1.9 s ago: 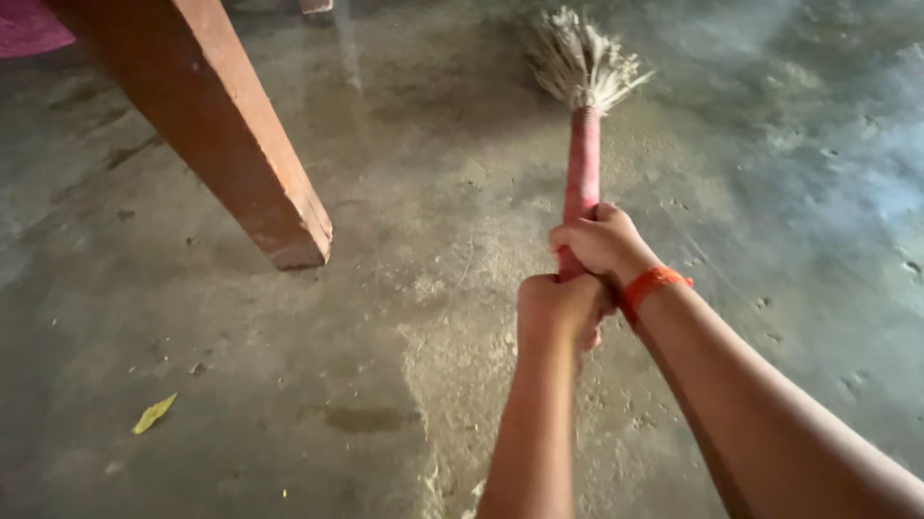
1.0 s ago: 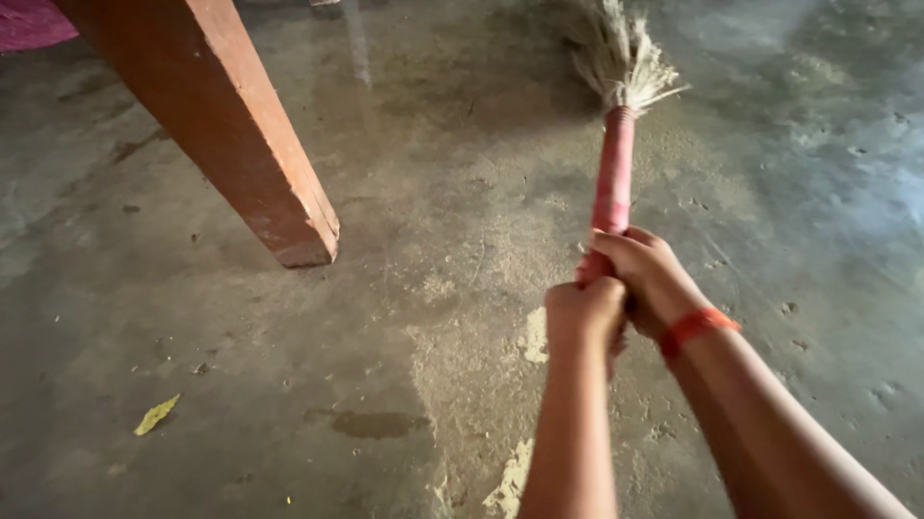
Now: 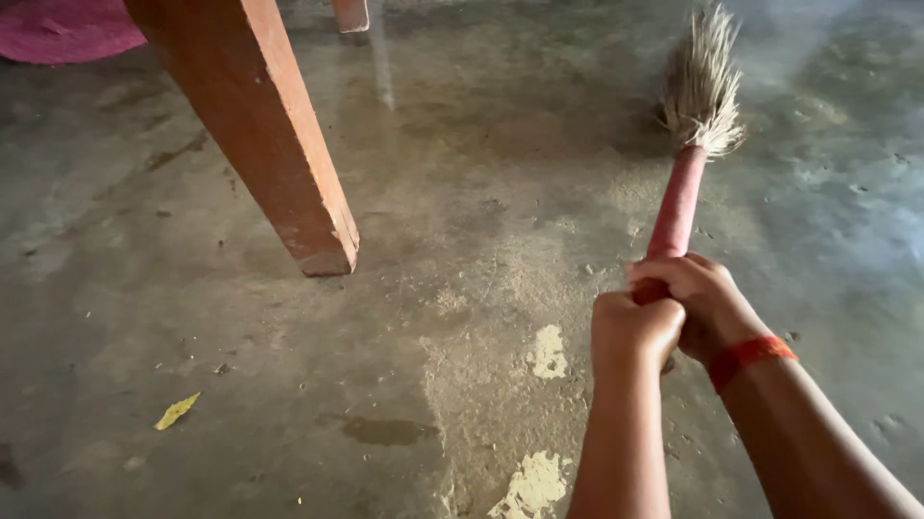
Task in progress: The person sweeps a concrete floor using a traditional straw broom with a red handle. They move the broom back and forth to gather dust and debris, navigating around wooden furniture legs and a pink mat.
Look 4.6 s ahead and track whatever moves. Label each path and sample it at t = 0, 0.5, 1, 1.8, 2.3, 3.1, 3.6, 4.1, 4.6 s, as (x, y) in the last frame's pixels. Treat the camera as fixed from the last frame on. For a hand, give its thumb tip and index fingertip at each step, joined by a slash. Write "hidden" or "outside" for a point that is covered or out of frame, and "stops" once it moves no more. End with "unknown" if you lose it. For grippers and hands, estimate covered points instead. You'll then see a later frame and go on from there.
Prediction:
straw broom with red handle: (686, 176) (544, 151) (704, 167) (573, 136) (645, 193) (642, 192) (547, 206) (545, 171) (791, 174)
left hand: (665, 313)/(664, 323) (622, 294)/(625, 290) (692, 299)/(685, 299) (641, 268)/(640, 275) (648, 343)/(645, 349) (685, 361)/(685, 373) (602, 360)/(599, 368) (670, 319)/(664, 324) (756, 336)/(737, 341)
right hand: (634, 261)/(639, 267) (559, 253)/(561, 240) (655, 237)/(656, 241) (583, 232)/(588, 209) (606, 281)/(619, 268) (629, 304)/(641, 285) (546, 318)/(558, 292) (586, 290)/(585, 245) (742, 227)/(741, 239)

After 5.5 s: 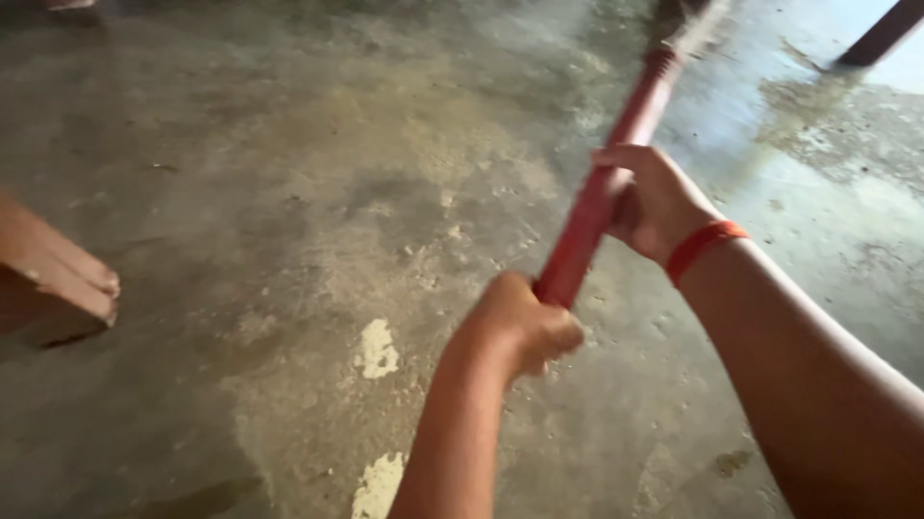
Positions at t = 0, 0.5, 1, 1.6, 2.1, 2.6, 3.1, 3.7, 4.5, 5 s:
straw broom with red handle: (640, 118) (699, 258) (673, 181) (589, 218) (684, 211) (474, 194) (434, 191) (267, 259) (356, 228) (275, 159)
left hand: (562, 341)/(553, 330) (562, 378)/(546, 360) (567, 362)/(555, 341) (487, 377)/(477, 375) (607, 335)/(594, 330) (511, 357)/(509, 377) (516, 344)/(509, 354) (355, 390)/(383, 404) (413, 384)/(409, 400) (412, 282)/(407, 308)
right hand: (603, 158)/(605, 171) (638, 273)/(645, 282) (614, 212)/(619, 222) (535, 256)/(551, 257) (632, 232)/(629, 242) (452, 288)/(471, 269) (446, 276)/(452, 259) (325, 385)/(336, 342) (368, 353)/(387, 328) (338, 277)/(347, 246)

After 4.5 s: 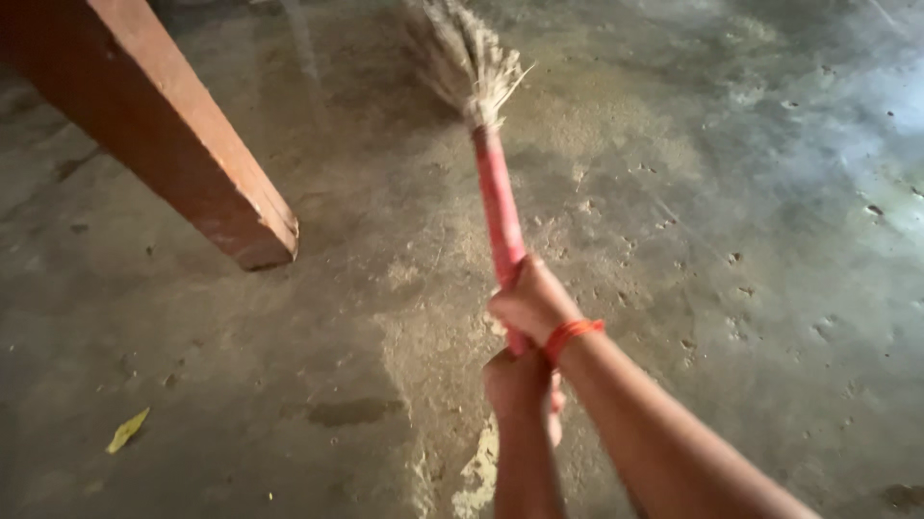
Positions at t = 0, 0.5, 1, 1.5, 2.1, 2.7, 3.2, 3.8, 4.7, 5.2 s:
straw broom with red handle: (494, 180) (436, 104) (599, 124) (457, 147) (447, 270) (347, 232) (78, 119) outside hidden outside
left hand: (551, 338)/(547, 353) (570, 230)/(565, 257) (618, 251)/(603, 275) (528, 265)/(530, 282) outside outside (298, 404)/(337, 393) outside unknown
right hand: (499, 306)/(514, 284) (485, 225)/(489, 196) (571, 208)/(578, 216) (471, 217)/(479, 201) (473, 453)/(501, 403) (363, 417)/(411, 341) (159, 299)/(277, 258) outside/(38, 399) outside outside

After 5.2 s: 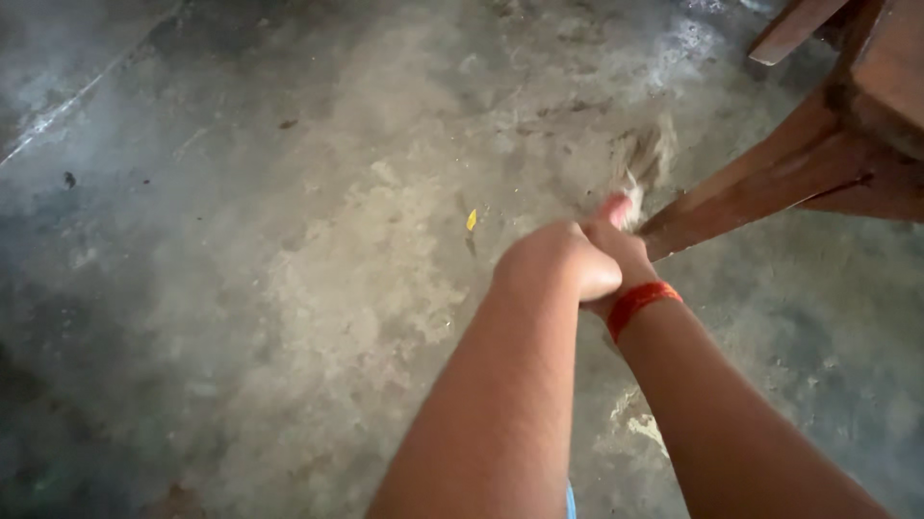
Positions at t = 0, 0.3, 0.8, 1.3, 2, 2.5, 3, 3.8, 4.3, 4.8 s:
straw broom with red handle: (621, 202) (622, 215) (638, 203) (615, 126) (686, 152) (675, 113) (649, 138) (675, 134) (504, 118) (626, 159)
left hand: (627, 254)/(588, 249) (597, 236)/(563, 231) (622, 227)/(593, 219) (637, 174)/(612, 165) (636, 188)/(617, 179) (703, 156)/(678, 138) (613, 194)/(591, 177) (609, 186)/(591, 178) (510, 167)/(493, 165) (613, 215)/(592, 212)
right hand: (567, 245)/(571, 247) (560, 251)/(563, 253) (580, 232)/(584, 235) (597, 186)/(605, 184) (624, 176)/(624, 182) (636, 168)/(634, 167) (602, 172)/(597, 179) (599, 158)/(597, 164) (503, 168)/(508, 171) (588, 195)/(596, 205)

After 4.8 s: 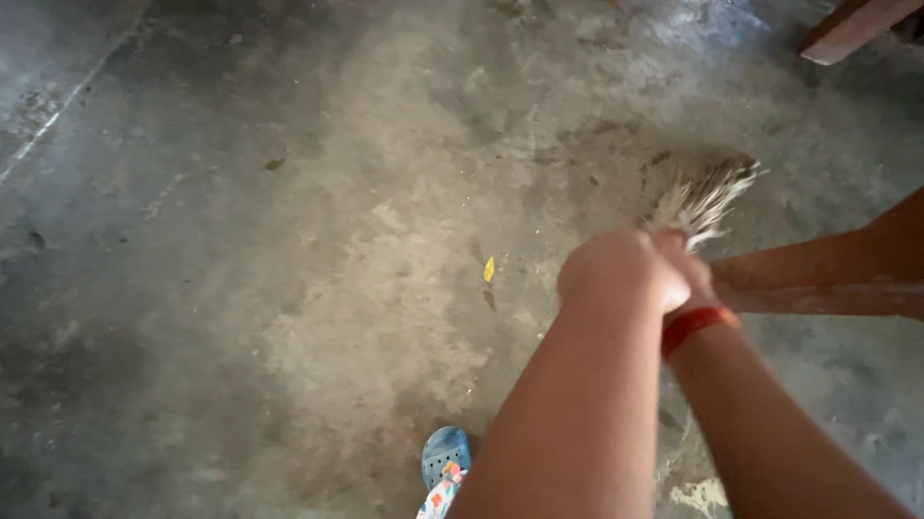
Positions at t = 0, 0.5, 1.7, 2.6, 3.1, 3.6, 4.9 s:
straw broom with red handle: (681, 219) (586, 188) (629, 155) (731, 168) (775, 113) (781, 147) (902, 96)
left hand: (677, 298)/(646, 284) (582, 247)/(555, 238) (624, 233)/(602, 215) (688, 212)/(670, 194) (732, 208)/(708, 186) (725, 223)/(709, 211) (857, 143)/(839, 129)
right hand: (631, 249)/(637, 256) (553, 214)/(542, 229) (593, 189)/(584, 193) (660, 180)/(645, 186) (701, 152)/(692, 158) (706, 188)/(691, 206) (815, 124)/(802, 148)

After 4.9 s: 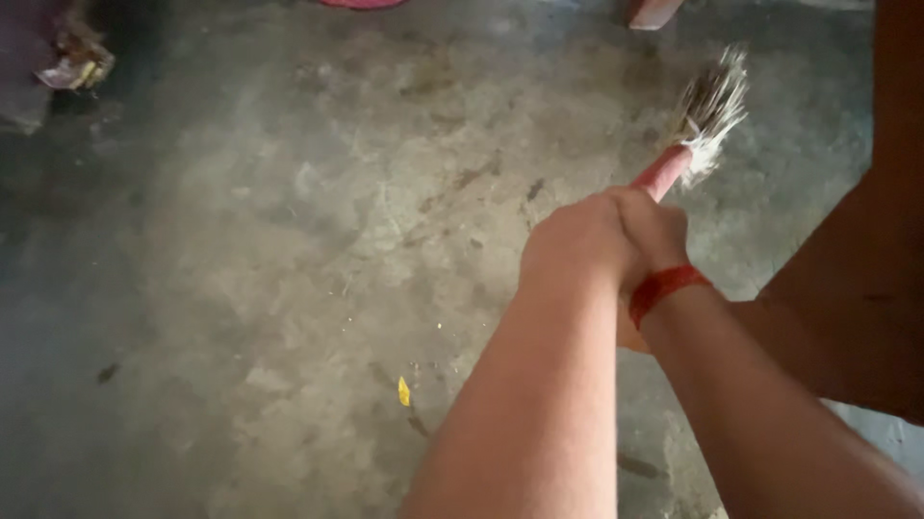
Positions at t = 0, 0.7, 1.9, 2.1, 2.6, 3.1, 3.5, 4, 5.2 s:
straw broom with red handle: (674, 161) (545, 108) (498, 180) (418, 194) (437, 215) (385, 321) (449, 283) (382, 386) (279, 388)
left hand: (638, 258)/(622, 225) (595, 222)/(552, 198) (493, 290)/(462, 250) (433, 312)/(408, 271) (445, 342)/(423, 294) (391, 448)/(376, 392) (461, 424)/(440, 370) outside/(360, 500) outside
right hand: (610, 192)/(612, 209) (531, 172)/(530, 174) (477, 228)/(488, 239) (390, 255)/(397, 259) (436, 253)/(450, 260) (381, 349)/(393, 351) (449, 332)/(467, 327) (366, 409)/(381, 406) (320, 398)/(344, 386)

